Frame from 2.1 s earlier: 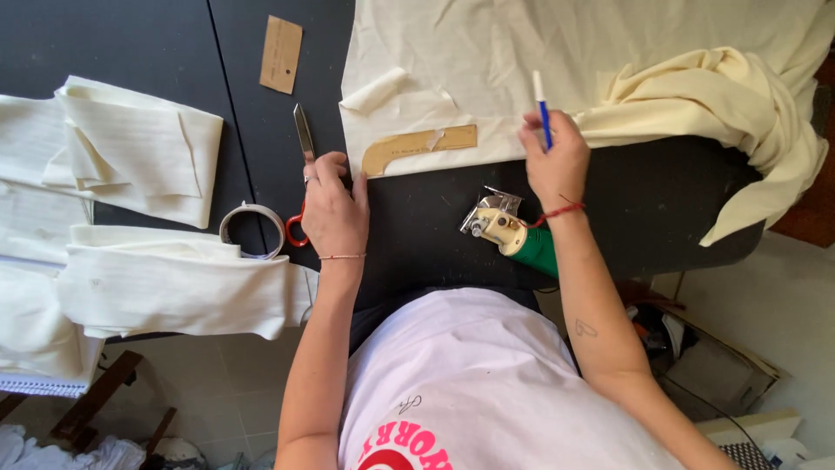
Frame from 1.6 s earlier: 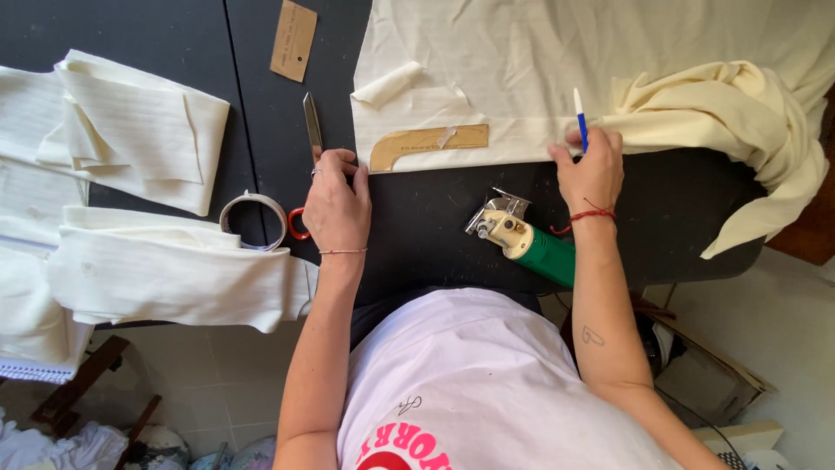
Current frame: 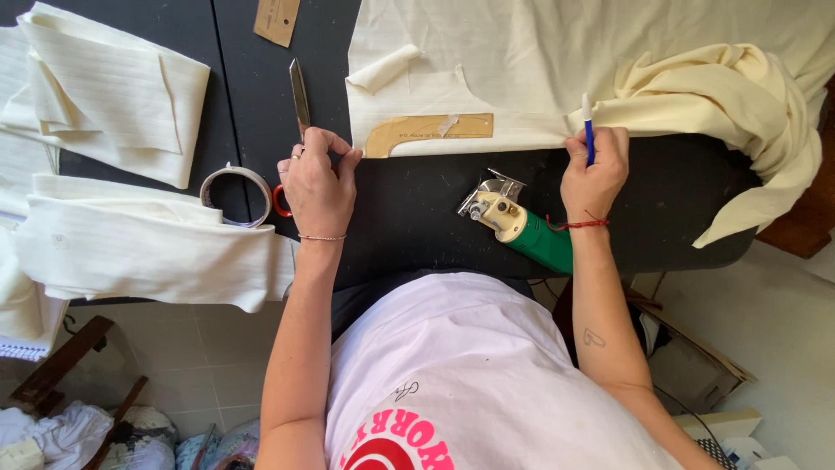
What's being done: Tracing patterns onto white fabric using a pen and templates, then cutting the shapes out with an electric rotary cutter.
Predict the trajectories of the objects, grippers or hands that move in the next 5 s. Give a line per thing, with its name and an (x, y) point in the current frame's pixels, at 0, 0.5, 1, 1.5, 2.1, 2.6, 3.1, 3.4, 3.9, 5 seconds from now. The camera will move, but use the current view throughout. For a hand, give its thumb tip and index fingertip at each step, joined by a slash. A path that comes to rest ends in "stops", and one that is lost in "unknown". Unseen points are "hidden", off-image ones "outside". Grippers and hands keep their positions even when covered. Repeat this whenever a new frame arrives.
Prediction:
blue pen with white cap: (588, 131) (575, 134) (474, 134) (453, 135) (499, 99) (507, 108) (543, 119) (540, 123) (543, 126) (533, 150)
curved cardboard template: (425, 128) (425, 128) (408, 153) (425, 209) (411, 148) (426, 143) (428, 151) stops
left hand: (351, 152)/(340, 153) (359, 155)/(349, 168) (351, 161)/(344, 165) (352, 163)/(358, 154) (372, 137)/(368, 135) (389, 131)/(378, 130) (354, 165)/(342, 159) (356, 164)/(349, 165) (354, 163)/(351, 167) (363, 172)/(350, 184)
right hand: (565, 133)/(578, 143) (561, 144)/(573, 152) (460, 146)/(472, 138) (426, 171)/(430, 169) (476, 129)/(482, 125) (480, 146)/(489, 133) (524, 148)/(535, 141) (532, 147)/(541, 147) (538, 151)/(546, 154) (535, 170)/(543, 175)

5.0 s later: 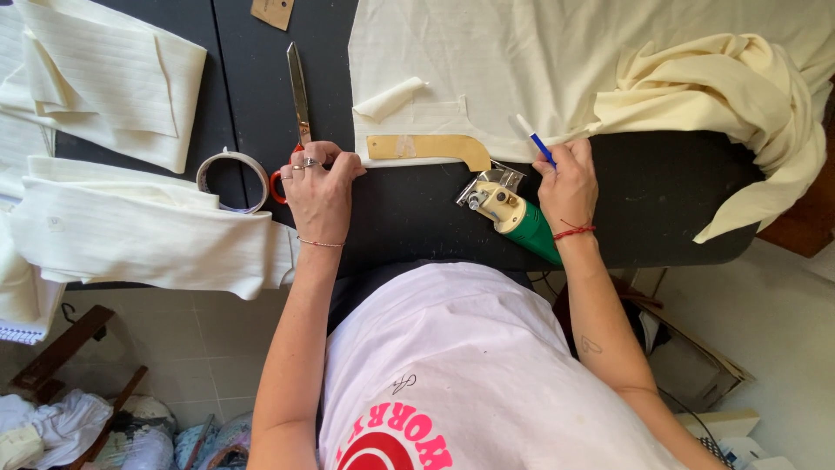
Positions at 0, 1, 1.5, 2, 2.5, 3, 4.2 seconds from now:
blue pen with white cap: (536, 140) (518, 188) (509, 115) (509, 114) (497, 113) (493, 115) (412, 116)
curved cardboard template: (431, 146) (437, 148) (428, 147) (428, 140) (422, 143) (424, 141) (406, 143)
green electric rotary cutter: (515, 217) (507, 233) stops
left hand: (363, 157)/(351, 170) (408, 153)/(418, 149) (380, 132)/(380, 127) (439, 175)/(459, 159) (441, 176)/(458, 156) (440, 178)/(466, 158) (448, 189)/(460, 168)
right hand: (538, 161)/(546, 165) (507, 207)/(513, 194) (479, 143)/(489, 139) (478, 140)/(485, 134) (476, 140)/(477, 131) (474, 143)/(475, 134) (380, 127)/(372, 121)

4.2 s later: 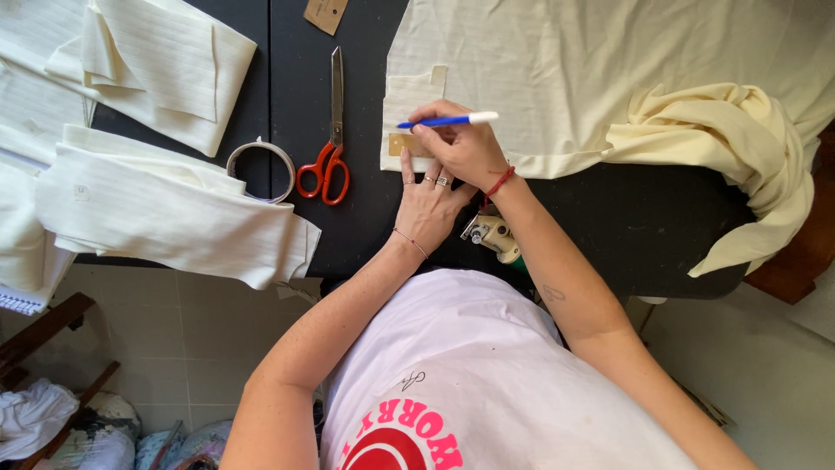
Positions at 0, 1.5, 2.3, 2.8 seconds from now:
blue pen with white cap: (447, 121) (467, 162) (540, 178) (586, 204)
curved cardboard template: (433, 148) (433, 148) (433, 148) (449, 142)
left hand: (466, 198)/(481, 178) (386, 147)/(400, 147) (383, 149)/(399, 145) (400, 138)/(388, 134)
right hand: (416, 129)/(409, 123) (439, 165)/(434, 156) (508, 173)/(506, 166) (562, 231)/(594, 218)

